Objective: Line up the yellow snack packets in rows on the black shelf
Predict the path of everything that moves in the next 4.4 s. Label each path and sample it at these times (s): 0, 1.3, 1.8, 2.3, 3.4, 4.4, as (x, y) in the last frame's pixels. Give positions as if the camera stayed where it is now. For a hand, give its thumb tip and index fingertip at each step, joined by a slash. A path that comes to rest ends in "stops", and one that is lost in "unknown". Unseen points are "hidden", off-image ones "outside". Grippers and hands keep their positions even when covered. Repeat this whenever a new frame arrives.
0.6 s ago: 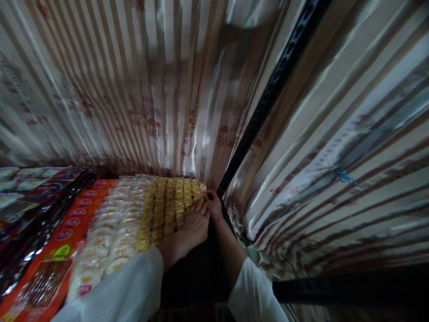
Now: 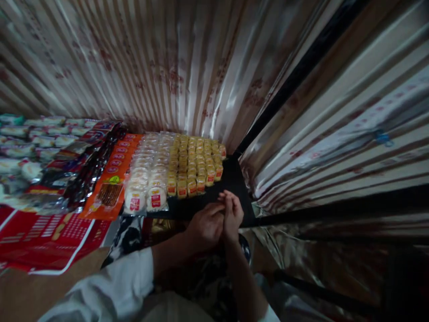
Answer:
yellow snack packet: hidden hidden (172, 237) (175, 240) (196, 226) (235, 163)
left hand: (222, 221)/(226, 221) (160, 233)/(160, 233) unknown
right hand: (228, 196)/(224, 192) (169, 233)/(166, 230) (175, 236)/(176, 231) (184, 237)/(183, 225) (207, 227)/(206, 221) (237, 167)/(236, 160)

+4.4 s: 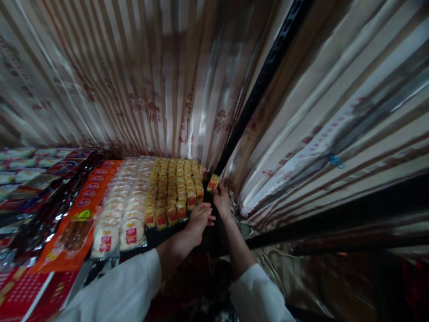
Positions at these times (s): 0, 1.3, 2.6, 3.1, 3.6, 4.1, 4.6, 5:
yellow snack packet: (213, 183) (203, 172) stops
yellow snack packet: hidden hidden hidden hidden (138, 270) (137, 292) (142, 302) (143, 308)
left hand: (211, 209)/(211, 206) (210, 231)/(212, 227) unknown
right hand: (215, 187)/(214, 180) (204, 176)/(205, 172) (162, 263)/(159, 262) (147, 277)/(144, 268) (155, 264)/(154, 259) (162, 273)/(161, 270) (168, 272)/(168, 261) (172, 274)/(168, 269)

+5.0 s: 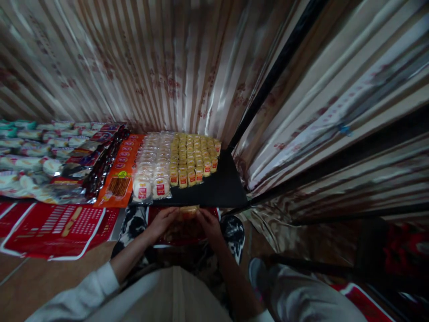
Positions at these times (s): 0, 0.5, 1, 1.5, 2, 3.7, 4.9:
yellow snack packet: (188, 212) (197, 205) (220, 191) (231, 158) (222, 152) (218, 153) (218, 153)
right hand: (197, 212)/(193, 211) (203, 207)/(201, 203) (222, 194)/(222, 190) (233, 160)/(234, 157) (223, 153)/(222, 151) (191, 219)/(187, 218) (187, 225)/(183, 221)

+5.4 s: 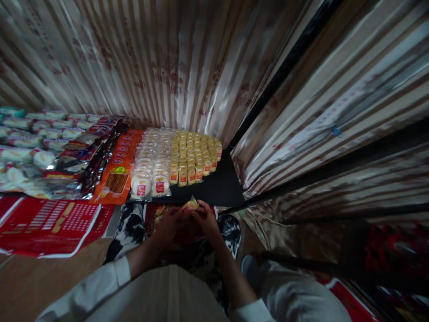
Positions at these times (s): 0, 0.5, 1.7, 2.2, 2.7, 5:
yellow snack packet: (191, 207) (207, 199) hidden hidden (220, 157) (220, 157)
right hand: (193, 212)/(196, 202) (208, 204)/(211, 194) unknown

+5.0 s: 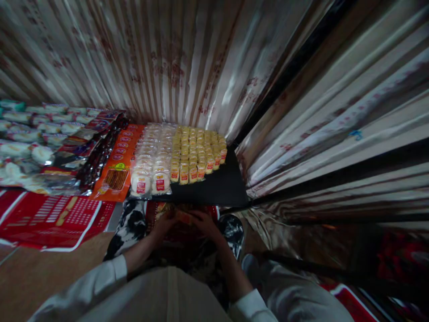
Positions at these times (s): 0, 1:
yellow snack packet: (184, 216) (226, 180)
left hand: (182, 216)/(181, 212) (221, 184)/(221, 174)
right hand: (192, 218)/(186, 213) (227, 185)/(227, 179)

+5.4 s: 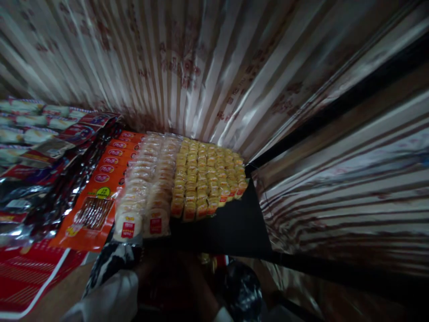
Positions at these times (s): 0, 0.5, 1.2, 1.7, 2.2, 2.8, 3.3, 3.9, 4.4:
yellow snack packet: hidden hidden (193, 279) (205, 273) (218, 286) (235, 267) (245, 228) (233, 205) (233, 210)

